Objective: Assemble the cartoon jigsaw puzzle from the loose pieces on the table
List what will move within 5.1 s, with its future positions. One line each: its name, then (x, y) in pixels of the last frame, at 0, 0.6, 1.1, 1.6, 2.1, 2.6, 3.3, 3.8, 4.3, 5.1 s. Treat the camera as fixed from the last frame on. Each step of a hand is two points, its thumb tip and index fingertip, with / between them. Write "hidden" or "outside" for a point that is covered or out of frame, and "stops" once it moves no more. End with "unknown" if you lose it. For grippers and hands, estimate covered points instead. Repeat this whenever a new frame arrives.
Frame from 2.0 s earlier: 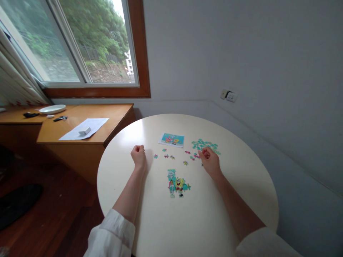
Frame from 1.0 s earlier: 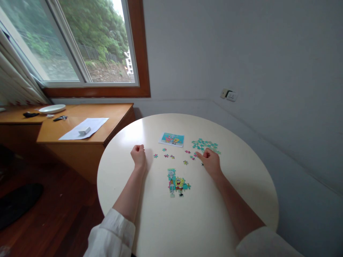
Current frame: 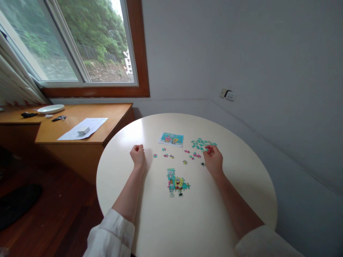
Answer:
puzzle piece with black patch: (203, 164) (203, 164) (203, 164) (203, 164) (203, 164) (203, 163) (189, 158) (182, 158) (181, 160) (179, 163)
left hand: (142, 146)/(142, 150) (142, 145)/(142, 150) (142, 145)/(142, 150) (141, 145)/(142, 150) (142, 146)/(142, 150) (142, 146)/(142, 150) (152, 144)/(152, 149) (181, 162)/(178, 160) (181, 162)/(178, 162) (181, 163)/(177, 163)
right hand: (206, 152)/(205, 148) (206, 152)/(205, 148) (206, 152)/(206, 148) (203, 154)/(202, 152) (204, 166)/(203, 163) (203, 166)/(204, 163) (189, 159)/(190, 157) (182, 157)/(186, 158) (180, 160)/(184, 158) (178, 164)/(180, 161)

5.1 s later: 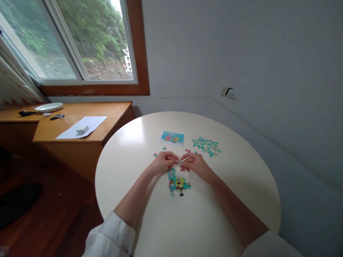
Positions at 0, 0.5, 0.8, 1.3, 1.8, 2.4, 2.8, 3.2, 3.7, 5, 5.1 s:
puzzle piece with black patch: (180, 162) (179, 164) (180, 164) (180, 179) (177, 190) (176, 192) (176, 193) (175, 192) (175, 191) (177, 193) (177, 193)
left hand: (182, 163)/(178, 162) (181, 164)/(178, 164) (177, 161)/(175, 161) (171, 169)/(172, 167) (172, 191)/(175, 176) (172, 192)/(176, 179) (172, 192)/(176, 181) (171, 193)/(176, 181) (172, 191)/(175, 181) (169, 193)/(179, 191) (169, 193)/(179, 192)
right hand: (179, 163)/(181, 161) (180, 166)/(181, 163) (181, 165)/(181, 162) (179, 183)/(181, 180) (178, 190)/(179, 189) (177, 192)/(178, 191) (176, 192)/(178, 191) (178, 191)/(178, 189) (177, 191)/(179, 189) (182, 183)/(185, 181) (182, 183)/(185, 181)

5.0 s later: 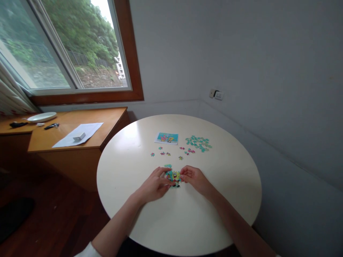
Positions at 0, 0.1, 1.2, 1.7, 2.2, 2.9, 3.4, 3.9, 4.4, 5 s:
left hand: (167, 187)/(176, 185) (167, 187)/(176, 185) (164, 186)/(174, 187) (165, 184)/(173, 180) (169, 183)/(172, 174) (166, 176)/(171, 170) (165, 176)/(171, 170) (161, 174)/(168, 173) (157, 176)/(165, 177) (156, 177)/(164, 177)
right hand: (178, 176)/(181, 175) (178, 176)/(181, 175) (179, 176)/(182, 175) (185, 170)/(186, 168) (186, 168)/(187, 165) (186, 168)/(187, 166) (190, 165)/(191, 165) stops

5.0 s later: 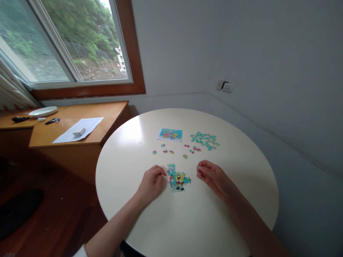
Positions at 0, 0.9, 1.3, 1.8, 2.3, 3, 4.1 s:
left hand: (158, 177)/(166, 178) (157, 175)/(163, 175) (155, 174)/(162, 173) (152, 153)/(153, 151) (154, 153)/(155, 152) (153, 153)/(154, 150) (152, 156)/(155, 154)
right hand: (198, 167)/(199, 167) (198, 167)/(198, 167) (198, 167)/(199, 167) (197, 168)/(198, 168) (193, 167)/(195, 167) (186, 152)/(189, 152) (184, 154)/(186, 155)

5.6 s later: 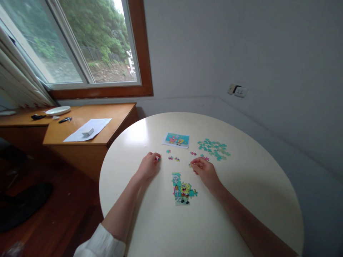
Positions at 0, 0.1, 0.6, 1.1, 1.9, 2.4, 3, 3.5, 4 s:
blue and pink puzzle piece: (159, 158) (159, 159) (159, 159) (158, 158) (166, 157) (168, 159) (169, 162) stops
left hand: (155, 160)/(161, 158) (155, 160)/(161, 158) (155, 160)/(160, 158) (156, 161)/(160, 158) (168, 159)/(162, 160) (169, 161)/(167, 158) (170, 166)/(169, 162) stops
right hand: (191, 164)/(192, 165) (191, 164)/(192, 165) (190, 164)/(192, 165) (190, 164)/(192, 165) (191, 165)/(192, 165) (191, 165)/(192, 165) (187, 171)/(186, 171) (180, 200)/(172, 175) (184, 204)/(174, 177)

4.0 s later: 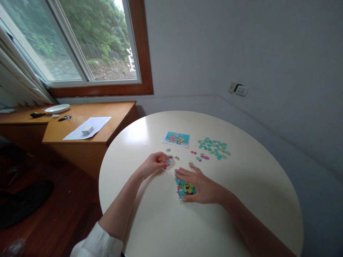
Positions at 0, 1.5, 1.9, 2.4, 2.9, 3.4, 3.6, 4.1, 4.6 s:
right hand: (184, 203)/(174, 176) (195, 167)/(190, 163) (195, 167)/(190, 164) (194, 166)/(193, 163) (195, 166)/(193, 162) (196, 165)/(193, 163) (201, 165)/(192, 159) (199, 166)/(190, 162) (198, 167)/(191, 164)

